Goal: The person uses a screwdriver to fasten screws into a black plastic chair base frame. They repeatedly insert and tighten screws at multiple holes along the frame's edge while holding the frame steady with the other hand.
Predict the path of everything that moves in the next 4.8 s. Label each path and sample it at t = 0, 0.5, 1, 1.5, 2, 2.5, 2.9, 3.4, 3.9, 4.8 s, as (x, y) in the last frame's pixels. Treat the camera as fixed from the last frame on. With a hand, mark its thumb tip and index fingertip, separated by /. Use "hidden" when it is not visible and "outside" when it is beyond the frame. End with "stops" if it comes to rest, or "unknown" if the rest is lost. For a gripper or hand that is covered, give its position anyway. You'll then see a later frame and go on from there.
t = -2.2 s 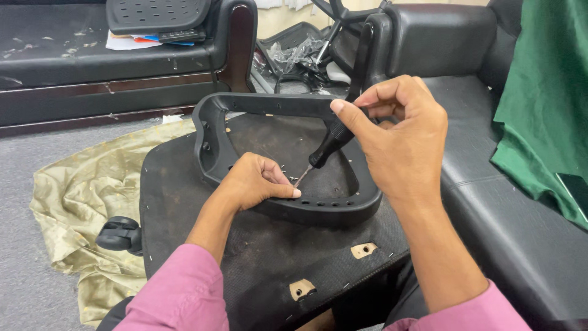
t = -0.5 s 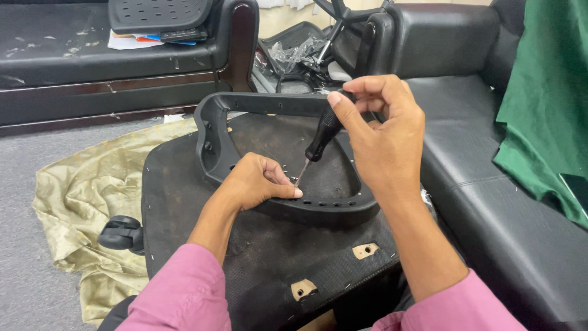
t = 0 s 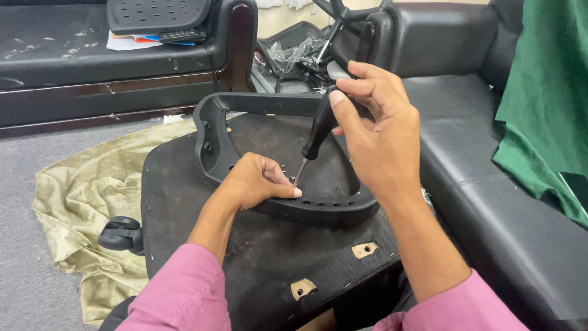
right hand: (335, 99)/(338, 85) (332, 100)/(336, 84) (333, 99)/(347, 90) (340, 99)/(341, 81) (325, 96)/(341, 87) (327, 104)/(345, 95) (320, 99)/(328, 78) (329, 97)/(329, 82) (318, 101)/(316, 83) (322, 103)/(334, 87)

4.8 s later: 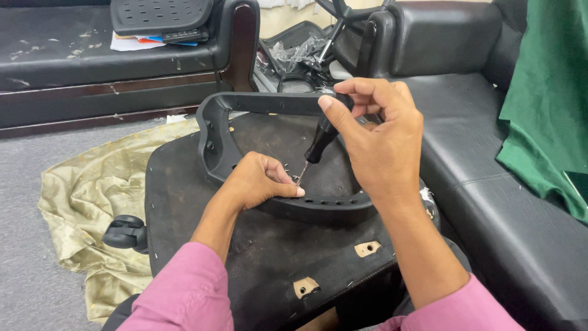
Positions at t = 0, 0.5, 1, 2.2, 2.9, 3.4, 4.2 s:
right hand: (325, 101)/(338, 85) (340, 106)/(331, 88) (342, 98)/(342, 88) (336, 105)/(329, 89) (348, 101)/(344, 85) (337, 102)/(349, 94) (338, 101)/(348, 91)

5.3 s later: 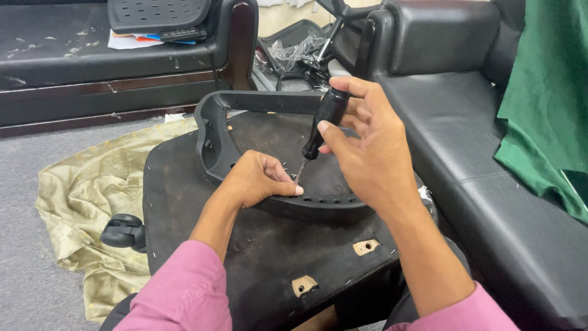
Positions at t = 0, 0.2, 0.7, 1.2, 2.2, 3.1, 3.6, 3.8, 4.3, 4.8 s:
black-handled screwdriver: (319, 134) (322, 135) (341, 131) (337, 135) (337, 132) (325, 134) (320, 135) stops
left hand: (297, 193)/(287, 188) (296, 193)/(287, 187) (298, 192)/(289, 184) (300, 193)/(287, 183) (301, 195)/(290, 182) (289, 195)/(299, 192) stops
right hand: (319, 125)/(331, 80) (320, 132)/(341, 81) (345, 116)/(383, 76) (341, 121)/(378, 79) (337, 114)/(378, 82) (323, 114)/(355, 67) (315, 118)/(342, 69) (311, 120)/(336, 71) (307, 117)/(334, 70) (316, 109)/(336, 70)

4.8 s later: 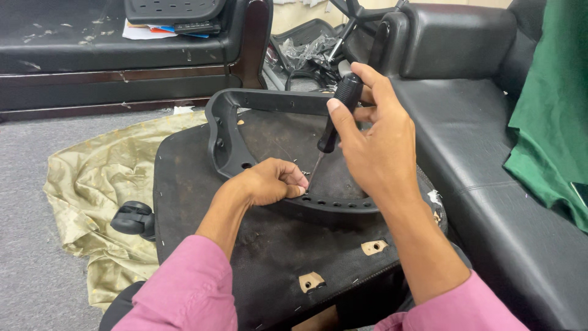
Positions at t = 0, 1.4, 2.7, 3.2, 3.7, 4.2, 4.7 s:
black-handled screwdriver: (333, 131) (325, 133) (344, 139) (348, 143) (340, 136) (343, 139) (358, 141)
right hand: (333, 108)/(355, 70) (342, 96)/(338, 73) (362, 97)/(376, 81) (359, 97)/(388, 86) (366, 97)/(363, 78) (359, 101)/(376, 84) (353, 136)/(389, 92)

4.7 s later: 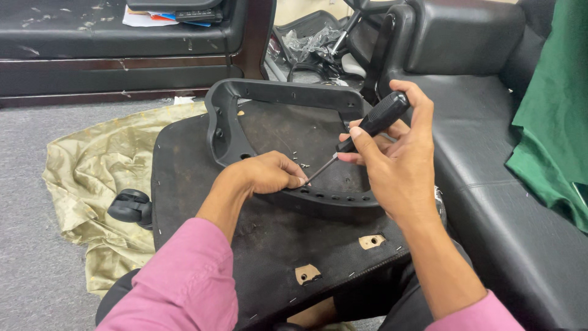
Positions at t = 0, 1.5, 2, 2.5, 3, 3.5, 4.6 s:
black-handled screwdriver: (359, 134) (339, 129) (334, 131) (336, 129) (325, 129) (332, 134) (331, 137)
left hand: (300, 184)/(306, 185) (298, 184)/(306, 183) (299, 185)/(305, 184) (301, 179)/(301, 181) (309, 170)/(292, 186) (310, 172)/(294, 192) (323, 166)/(292, 192)
right hand: (355, 129)/(392, 84) (368, 93)/(368, 78) (348, 90)/(354, 68) (349, 86)/(363, 71) (342, 98)/(346, 69) (339, 92)/(351, 74) (328, 99)/(348, 79)

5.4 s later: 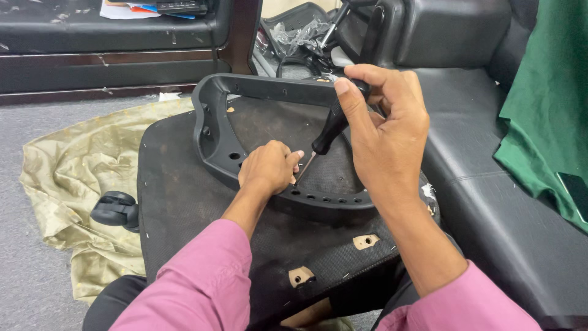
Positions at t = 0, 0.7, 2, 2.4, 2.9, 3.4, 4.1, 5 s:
black-handled screwdriver: (329, 133) (340, 130) (327, 133) (323, 127) (325, 129) (322, 130) (323, 131) (317, 127)
right hand: (336, 77)/(346, 64) (364, 97)/(366, 69) (327, 91)/(345, 57) (336, 85)/(341, 52) (320, 91)/(337, 64) (320, 97)/(332, 63) (335, 88)/(335, 69) (320, 92)/(324, 58)

